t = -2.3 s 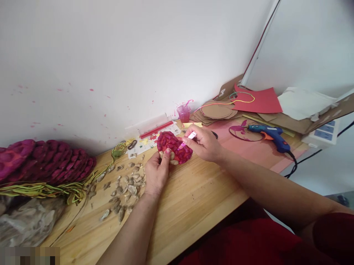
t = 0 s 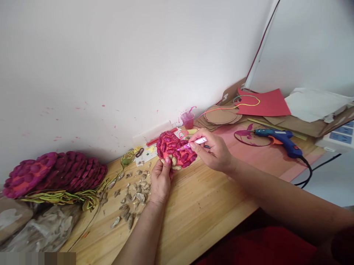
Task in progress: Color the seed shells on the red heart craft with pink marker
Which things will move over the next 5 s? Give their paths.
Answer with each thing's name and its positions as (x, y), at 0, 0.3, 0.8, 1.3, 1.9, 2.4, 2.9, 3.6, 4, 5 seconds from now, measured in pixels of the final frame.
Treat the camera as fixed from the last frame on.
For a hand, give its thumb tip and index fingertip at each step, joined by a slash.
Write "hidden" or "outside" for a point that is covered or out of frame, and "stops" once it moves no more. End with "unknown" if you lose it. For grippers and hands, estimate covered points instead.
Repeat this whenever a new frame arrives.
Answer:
pink and white marker: (192, 144) (192, 146) (191, 150) (191, 149) (191, 149) (192, 148) (191, 149) (192, 149) (192, 148) (191, 152)
right hand: (191, 144)/(192, 144) (190, 145)/(193, 148) (189, 151)/(192, 152) (189, 150)/(191, 151) (190, 149)/(192, 150) (190, 147)/(192, 149) (189, 149)/(191, 151) (189, 150)/(193, 152) (190, 148)/(192, 149) (187, 152)/(192, 154)

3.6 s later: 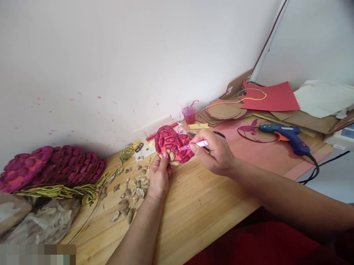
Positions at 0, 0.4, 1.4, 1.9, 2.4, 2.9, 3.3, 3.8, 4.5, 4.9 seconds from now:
pink and white marker: (194, 145) (194, 144) (193, 148) (192, 147) (192, 148) (192, 147) (193, 145) (193, 144) (196, 141) (201, 141)
right hand: (191, 146)/(195, 148) (192, 144)/(194, 145) (189, 148)/(193, 150) (191, 145)/(194, 146) (190, 146)/(193, 149) (189, 146)/(192, 149) (190, 144)/(194, 146) (190, 143)/(194, 144) (194, 140)/(198, 142) (200, 140)/(203, 142)

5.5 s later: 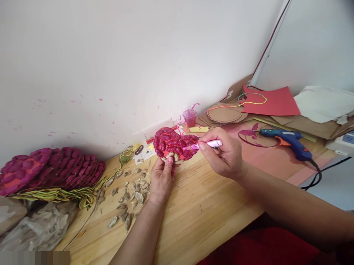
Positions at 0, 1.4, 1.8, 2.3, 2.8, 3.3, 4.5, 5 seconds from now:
red heart craft with seed shells: (175, 145) (170, 144) stops
pink and white marker: (202, 146) (195, 100) (192, 109) (190, 109) (189, 109) (190, 110) (181, 145) (183, 145)
right hand: (201, 144)/(204, 147) (194, 97)/(195, 99) (190, 113)/(191, 111) (186, 113)/(190, 110) (186, 112)/(190, 110) (187, 112)/(192, 111) (179, 143)/(181, 144) (182, 142)/(184, 142)

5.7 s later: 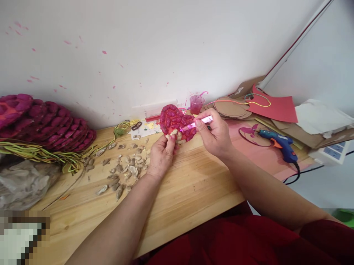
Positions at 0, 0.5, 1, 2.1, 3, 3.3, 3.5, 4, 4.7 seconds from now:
pink and white marker: (196, 124) (198, 123) (196, 124) (197, 124) (196, 124) (196, 123) (197, 124) (194, 128) (189, 134)
left hand: (175, 134)/(176, 145) (175, 134)/(176, 144) (177, 135)/(176, 143) (177, 135)/(177, 143) (176, 134)/(176, 145) (178, 134)/(177, 139) (177, 134)/(176, 136) (173, 134)/(174, 142) (174, 135)/(174, 144)
right hand: (196, 121)/(197, 123) (196, 121)/(197, 123) (197, 120)/(198, 121) (198, 118)/(198, 121) (196, 120)/(198, 122) (197, 119)/(198, 121) (197, 118)/(198, 121) (193, 126)/(194, 127) (186, 135)/(188, 137)

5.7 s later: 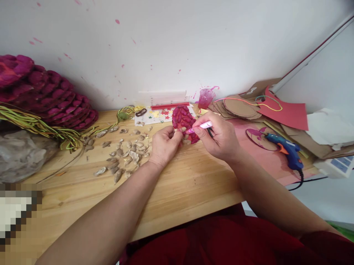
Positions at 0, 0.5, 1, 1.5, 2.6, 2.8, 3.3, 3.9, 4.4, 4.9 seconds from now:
pink and white marker: (199, 128) (200, 128) (201, 126) (200, 128) (200, 129) (203, 127) (201, 127) (204, 123) stops
right hand: (195, 127)/(196, 130) (195, 126)/(198, 129) (197, 124)/(200, 127) (195, 125)/(199, 129) (197, 125)/(200, 129) (199, 124)/(202, 126) (200, 122)/(202, 125) (203, 120)/(205, 122) stops

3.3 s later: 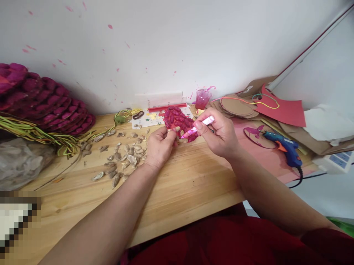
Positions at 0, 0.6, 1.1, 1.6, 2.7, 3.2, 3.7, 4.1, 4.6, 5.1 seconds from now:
pink and white marker: (197, 128) (200, 124) (198, 126) (199, 124) (213, 108) (211, 88) (205, 88) (203, 91) stops
right hand: (196, 124)/(198, 126) (198, 121)/(201, 123) (196, 122)/(199, 124) (198, 122)/(198, 122) (218, 101)/(216, 104) (209, 84)/(211, 88) (203, 89)/(203, 89) (201, 89)/(202, 90) (200, 90)/(202, 91) (200, 92)/(203, 93)

